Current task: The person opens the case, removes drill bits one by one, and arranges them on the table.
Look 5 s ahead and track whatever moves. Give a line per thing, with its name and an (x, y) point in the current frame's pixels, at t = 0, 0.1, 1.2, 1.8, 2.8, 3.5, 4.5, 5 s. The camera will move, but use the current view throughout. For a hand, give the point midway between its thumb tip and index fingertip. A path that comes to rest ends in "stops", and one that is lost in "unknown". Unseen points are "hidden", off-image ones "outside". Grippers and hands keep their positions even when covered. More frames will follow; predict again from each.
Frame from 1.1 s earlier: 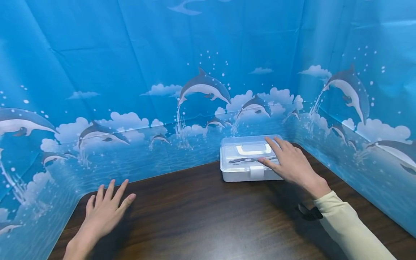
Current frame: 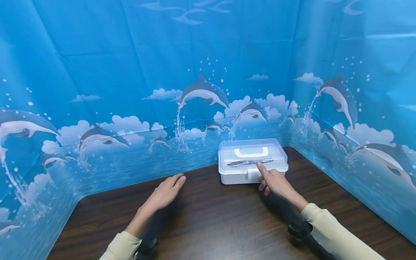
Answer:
left hand: (179, 175) (182, 174) (209, 163) (215, 158) (216, 158) (216, 158) (216, 158) (219, 150)
right hand: (254, 173) (254, 174) (252, 176) (252, 176) (252, 174) (253, 176) (258, 181) (281, 148)

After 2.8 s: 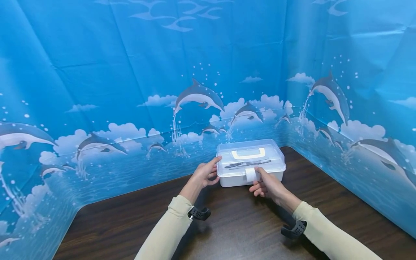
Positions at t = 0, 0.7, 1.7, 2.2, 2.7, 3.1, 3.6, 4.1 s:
left hand: (213, 161) (213, 161) (213, 161) (216, 153) (226, 163) (225, 163) (225, 162) (223, 158)
right hand: (250, 175) (250, 177) (256, 181) (277, 147) (266, 157) (267, 158) (268, 158) (268, 155)

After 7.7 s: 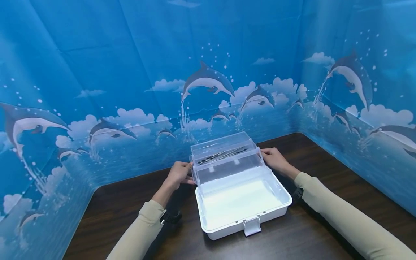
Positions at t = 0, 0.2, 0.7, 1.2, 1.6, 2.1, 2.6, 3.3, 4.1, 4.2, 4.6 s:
left hand: (189, 166) (190, 167) (188, 166) (189, 167) (181, 157) (186, 145) (201, 154) stops
right hand: (251, 153) (251, 153) (255, 139) (247, 142) stops

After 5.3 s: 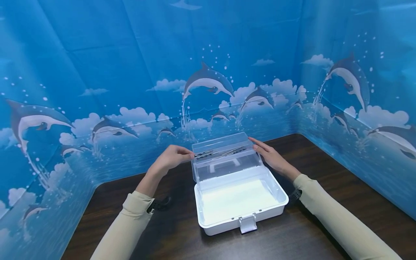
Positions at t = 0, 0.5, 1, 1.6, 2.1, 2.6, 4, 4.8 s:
metal drill bit: (203, 153) (188, 156) (170, 161) (170, 168) (172, 173) (174, 172) stops
left hand: (189, 156) (172, 158) (156, 165) (157, 172) (159, 174) (162, 174) (179, 151) (203, 152)

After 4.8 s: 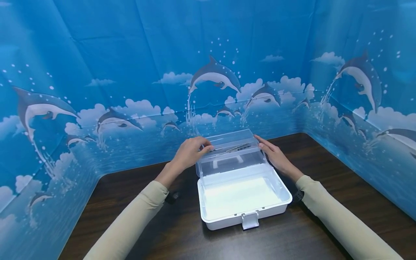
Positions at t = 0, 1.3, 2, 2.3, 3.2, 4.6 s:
thin metal drill bit: hidden (223, 151) (222, 150) (222, 150) (211, 151) (179, 162)
left hand: (208, 148) (209, 156) (208, 155) (208, 154) (196, 153) (168, 165)

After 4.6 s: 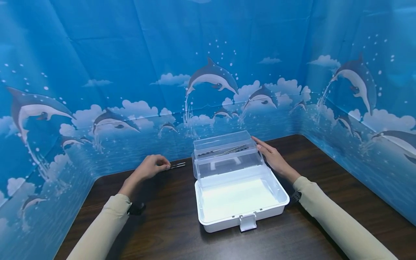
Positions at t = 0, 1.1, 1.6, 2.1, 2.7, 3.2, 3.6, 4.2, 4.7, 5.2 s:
left hand: (165, 166) (165, 165) (165, 163) (171, 153) (184, 145) (199, 148) (201, 151) (202, 152) (205, 154) (206, 155)

